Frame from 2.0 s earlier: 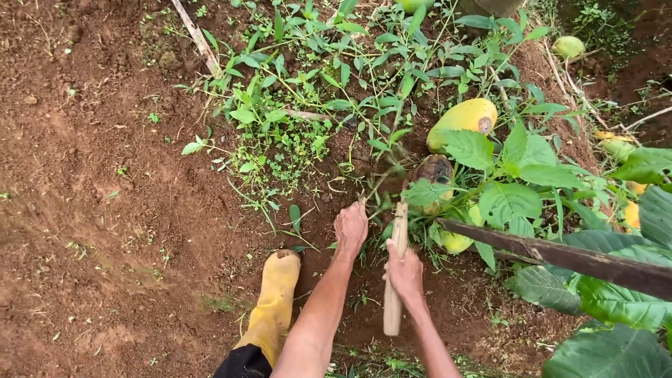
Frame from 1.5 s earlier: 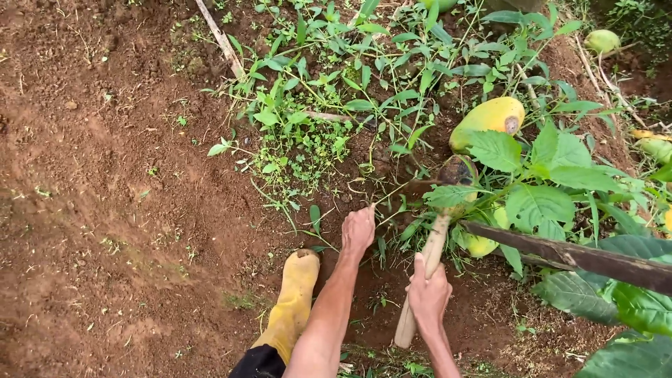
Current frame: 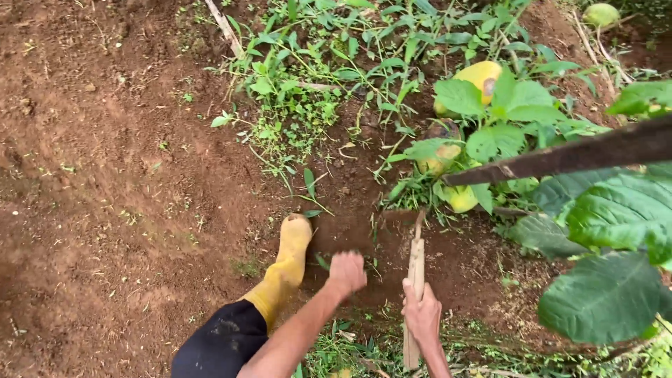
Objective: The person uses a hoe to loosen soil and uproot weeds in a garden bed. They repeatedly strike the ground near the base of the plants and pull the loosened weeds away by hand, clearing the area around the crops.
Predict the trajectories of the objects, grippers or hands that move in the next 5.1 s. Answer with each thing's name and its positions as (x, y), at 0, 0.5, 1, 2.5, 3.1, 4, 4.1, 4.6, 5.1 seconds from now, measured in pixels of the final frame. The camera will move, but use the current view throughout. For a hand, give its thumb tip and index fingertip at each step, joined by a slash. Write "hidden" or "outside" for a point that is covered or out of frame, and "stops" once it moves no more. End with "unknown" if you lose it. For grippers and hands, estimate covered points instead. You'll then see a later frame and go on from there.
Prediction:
small hoe with wooden handle: (416, 275) (466, 301) (453, 333) (373, 210) (370, 209) (371, 209) (377, 207) (363, 212) (364, 214)
clump of grassy weeds: (412, 192) (412, 192) (414, 189) (371, 182) (364, 185) (364, 178) (367, 178) (367, 182) (372, 180)
left hand: (359, 270)/(354, 269) (433, 202)/(408, 206) (406, 203)/(397, 201) (373, 192)/(367, 203) (386, 174)/(376, 187) (375, 178)/(358, 183) (373, 179)/(357, 183) (374, 180)/(359, 185) (375, 184)/(373, 184)
right hand: (407, 283)/(409, 288) (452, 314)/(452, 315) (438, 341)/(433, 345) (357, 207)/(364, 217) (351, 204)/(365, 219) (358, 206)/(361, 217) (363, 206)/(363, 214) (355, 211)/(352, 218) (353, 210)/(350, 219)

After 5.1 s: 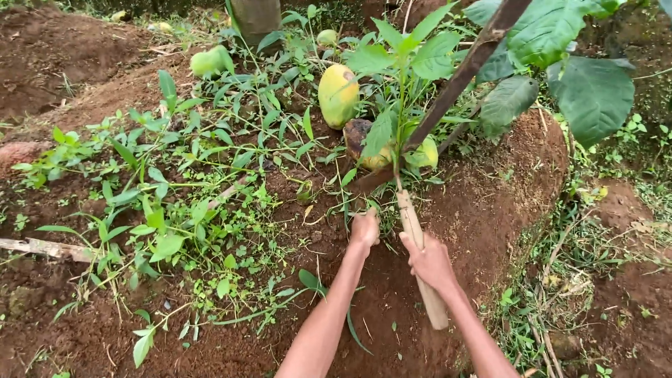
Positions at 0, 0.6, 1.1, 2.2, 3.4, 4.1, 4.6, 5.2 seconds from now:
small hoe with wooden handle: (412, 229) (414, 224) (443, 228) (451, 241) (418, 232) (435, 258) (470, 260) (435, 253)
clump of grassy weeds: (368, 208) (370, 208) (380, 224) (390, 224) (387, 237) (402, 252) (406, 253) (398, 256)
left hand: (373, 209)/(366, 216) (376, 213)/(383, 230) (387, 233)/(397, 250) (366, 224)/(372, 216) (370, 238)/(379, 231) (378, 276)/(396, 246) (382, 232)/(392, 220) (378, 245)/(385, 238)
right hand: (400, 238)/(406, 250) (410, 236)/(414, 249) (433, 242)/(431, 253) (446, 250)/(439, 268) (416, 241)/(417, 257) (435, 262)/(428, 283) (467, 266)/(456, 286) (432, 260)/(425, 280)

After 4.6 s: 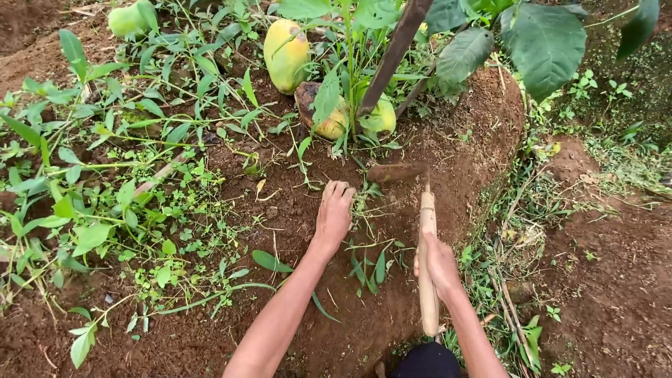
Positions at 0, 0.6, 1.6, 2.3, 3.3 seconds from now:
small hoe with wooden handle: (427, 226) (394, 221) (418, 216) (420, 192) (417, 198)
clump of grassy weeds: (368, 223) (360, 226) (368, 223) (369, 225) (384, 226)
left hand: (343, 203)/(352, 190) (339, 216)/(346, 209) (350, 231)/(358, 209) (352, 222)/(361, 209) (373, 218)/(382, 226)
right hand: (425, 231)/(415, 251) (391, 227)/(386, 248) (411, 223)/(397, 239) (417, 206)/(411, 221) (423, 205)/(427, 222)

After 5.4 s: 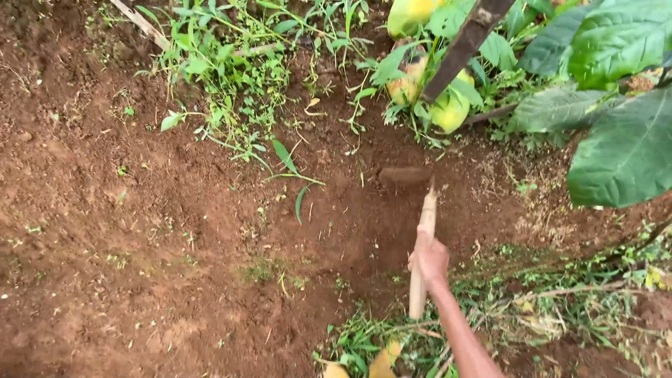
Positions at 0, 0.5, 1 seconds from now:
small hoe with wooden handle: (426, 226) (453, 208) (447, 214)
right hand: (420, 229)/(414, 245) (439, 215)/(429, 227) (434, 220)/(429, 235)

